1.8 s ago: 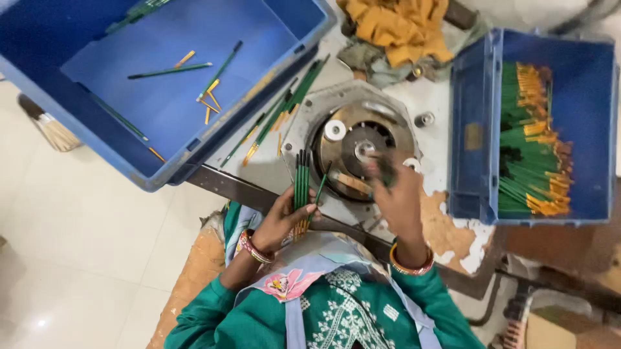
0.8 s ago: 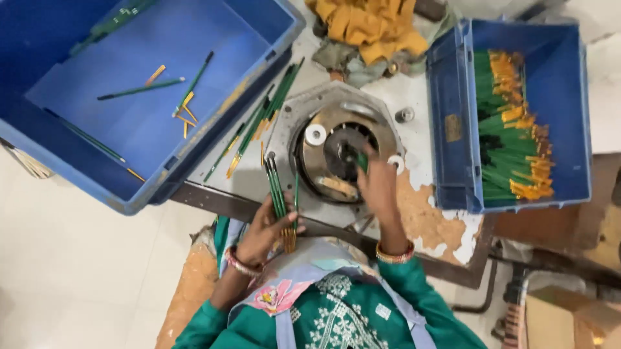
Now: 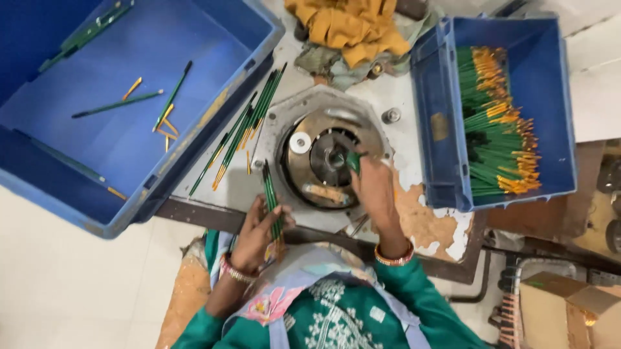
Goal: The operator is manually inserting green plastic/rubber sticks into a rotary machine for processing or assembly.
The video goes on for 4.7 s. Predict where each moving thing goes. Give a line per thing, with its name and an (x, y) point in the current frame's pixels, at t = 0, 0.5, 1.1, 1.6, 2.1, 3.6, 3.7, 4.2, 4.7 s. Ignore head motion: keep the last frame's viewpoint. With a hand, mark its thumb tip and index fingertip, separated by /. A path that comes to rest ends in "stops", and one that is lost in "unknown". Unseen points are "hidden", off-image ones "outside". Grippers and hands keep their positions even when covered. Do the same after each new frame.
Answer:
bunch of green paintbrushes: (273, 207) (281, 213) (270, 206) (285, 209) (326, 196) (357, 157) (351, 161) (374, 155) (493, 154)
thin green brush handle: (209, 164) (209, 164) (209, 164) (209, 164) (209, 164) (209, 164) (209, 164) (209, 164) (183, 188)
left hand: (277, 209)/(279, 198) (288, 224)/(290, 213) (279, 211)/(282, 202) (288, 221)/(290, 214) (291, 219)/(295, 210) (262, 219)/(263, 208) (248, 217)/(244, 207) (188, 202)/(182, 186) (184, 208)/(174, 200)
right hand: (355, 172)/(359, 155) (350, 173)/(352, 158) (363, 167)/(367, 156) (347, 164)/(353, 157) (353, 190)/(352, 186) (348, 160)/(360, 158) (343, 166)/(355, 155) (357, 158)/(364, 153) (483, 161)/(491, 150)

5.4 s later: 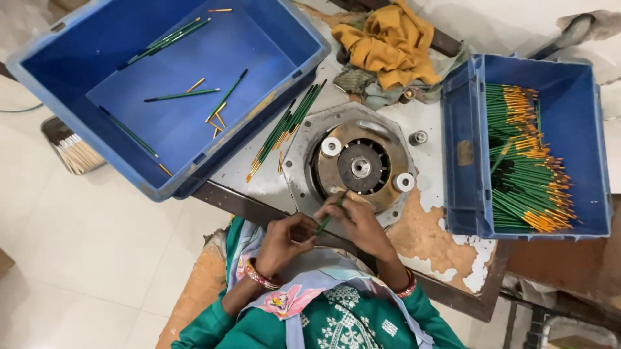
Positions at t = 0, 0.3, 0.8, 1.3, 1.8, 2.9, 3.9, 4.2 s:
thin green brush handle: (330, 213) (385, 202) (376, 210) (373, 212) (376, 214) (383, 222) (399, 211) (392, 211)
left hand: (312, 237)/(311, 222) (290, 132)/(293, 125) (294, 127)/(296, 123) (296, 125)/(296, 123) (294, 117)/(294, 117) (282, 190)/(280, 184) (343, 219)/(346, 210) (349, 217)/(352, 207)
right hand: (331, 211)/(327, 207) (386, 202)/(375, 205) (372, 211)/(364, 216) (370, 217)/(364, 219) (373, 221)/(367, 223) (361, 225)/(364, 215) (418, 209)/(411, 210) (406, 209)/(401, 210)

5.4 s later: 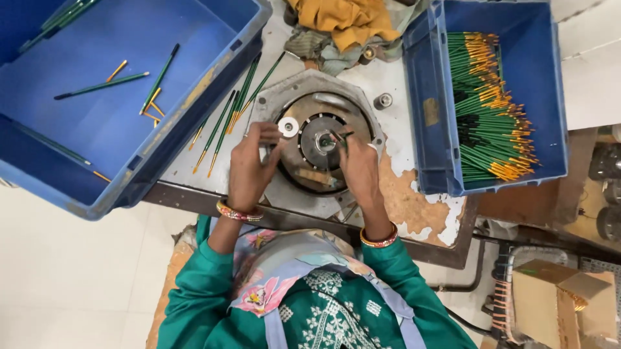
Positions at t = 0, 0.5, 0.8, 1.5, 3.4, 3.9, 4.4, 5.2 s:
thin green brush handle: (335, 140) (331, 137) (330, 142) (289, 167) hidden hidden hidden hidden
small bunch of green brush handles: (58, 21) (58, 21) (58, 21) (58, 21) (58, 21) (58, 21) (92, 46) (189, 122)
left hand: (282, 145)/(273, 129) (298, 171)/(296, 161) (322, 187)/(327, 177) (290, 170)/(289, 159) unknown
right hand: (339, 144)/(342, 131) (341, 145)/(340, 130) (346, 148)/(341, 136) (322, 198)/(323, 189) (397, 177)/(408, 164) (340, 199)/(332, 197) (320, 197)/(317, 192) (274, 176)/(271, 158)

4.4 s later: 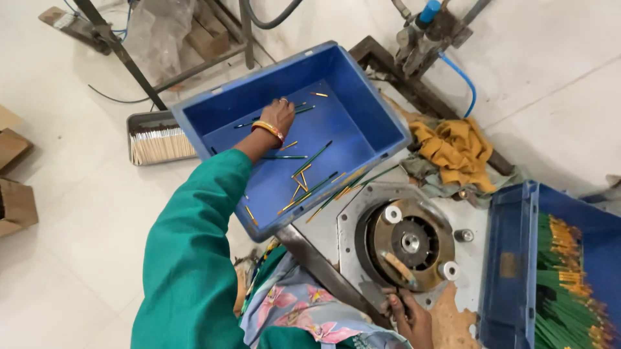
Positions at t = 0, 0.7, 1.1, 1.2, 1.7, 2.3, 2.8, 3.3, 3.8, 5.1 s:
small bunch of green brush handles: (286, 111) (362, 191) (372, 269) (376, 273) (472, 287) (447, 266) (446, 278) (467, 293) (497, 296) (436, 245)
green brush handle with black tip: (281, 157) (281, 157) (281, 157) (281, 157) (281, 157) (280, 152) (290, 144) (304, 134) stops
gold brush ferrule: (288, 146) (288, 146) (288, 146) (288, 146) hidden hidden hidden hidden (406, 272) hidden
left hand: (286, 112)/(285, 107) (361, 179)/(366, 194) (378, 251)/(391, 262) (383, 247)/(402, 263) (304, 145)/(298, 131) (312, 147)/(314, 143) (310, 114)/(313, 112) (295, 106)/(296, 113) (394, 276)/(400, 269) (332, 215)/(335, 202)
right hand: (393, 296)/(388, 290) (384, 256)/(395, 242) (367, 267)/(366, 264) (371, 266)/(375, 264) (495, 268)/(477, 272) (462, 256)/(451, 260) (455, 262)/(450, 256) (475, 272)/(462, 274) (496, 293)/(485, 291) (432, 241)/(430, 235)

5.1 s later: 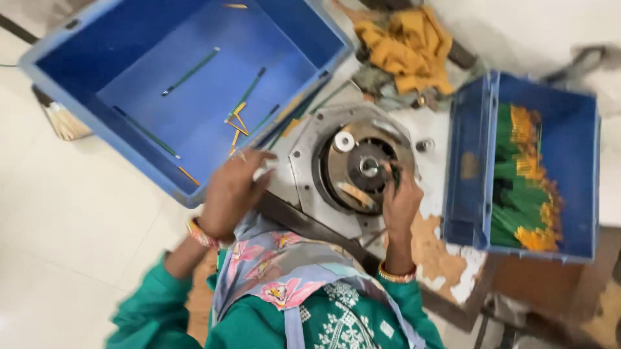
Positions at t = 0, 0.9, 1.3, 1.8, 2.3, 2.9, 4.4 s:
small bunch of green brush handles: (391, 174) (533, 189) (473, 197) (426, 212) (426, 202) (387, 171) hidden
green brush handle with black tip: (190, 72) (190, 72) (190, 72) (190, 72) (190, 72) (190, 72) (174, 42)
green brush handle with black tip: (246, 94) (246, 94) (246, 94) (246, 94) (246, 94) (246, 94) (183, 48)
gold brush ferrule: (234, 6) (323, 135) (372, 206) (373, 214) hidden hidden hidden
left hand: (269, 169)/(268, 153) (246, 7)/(250, 2) (346, 211)/(359, 200) (366, 218)/(373, 209) (375, 191)/(380, 184) (330, 169)/(330, 154) (169, 59)/(156, 49)
right hand: (388, 169)/(387, 162) (525, 191)/(533, 191) (449, 203)/(452, 199) (402, 212)/(401, 208) (430, 203)/(428, 197) (383, 172)/(387, 165) (384, 216)/(374, 218)

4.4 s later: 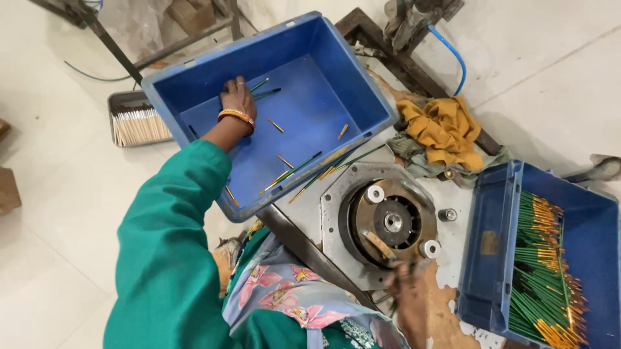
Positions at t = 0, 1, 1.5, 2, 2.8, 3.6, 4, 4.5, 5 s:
green brush handle with black tip: (252, 89) (418, 251) (368, 253) (353, 243) (336, 162) (344, 177) (388, 192) (420, 236) (465, 240)
green brush handle with black tip: (258, 95) (349, 239) (365, 251) (368, 260) (370, 203) (371, 222) (398, 228) (385, 250) (446, 256)
green brush handle with black tip: (204, 153) (204, 153) (204, 153) (214, 160) (355, 201) (368, 211) (401, 226) (385, 250) (449, 255)
pair of green gold-tipped paintbrushes: (292, 172) (292, 172) (292, 172) (292, 172) (292, 172) (300, 121) (305, 95) (364, 231) (328, 231)
left hand: (246, 101)/(238, 92) (363, 264)/(364, 265) (354, 274)/(355, 259) (238, 159)/(238, 156) (324, 232)/(329, 214) (305, 150)/(306, 149) (314, 93)/(319, 88) (361, 244)/(368, 235) (336, 225)/(342, 226)
right hand: (405, 267)/(394, 268) (390, 254)/(387, 244) (378, 243)/(369, 247) (361, 255)/(355, 264) (358, 200)/(347, 203) (373, 190)/(365, 200) (373, 214)/(376, 212) (378, 238)/(383, 228) (443, 241)/(445, 241)

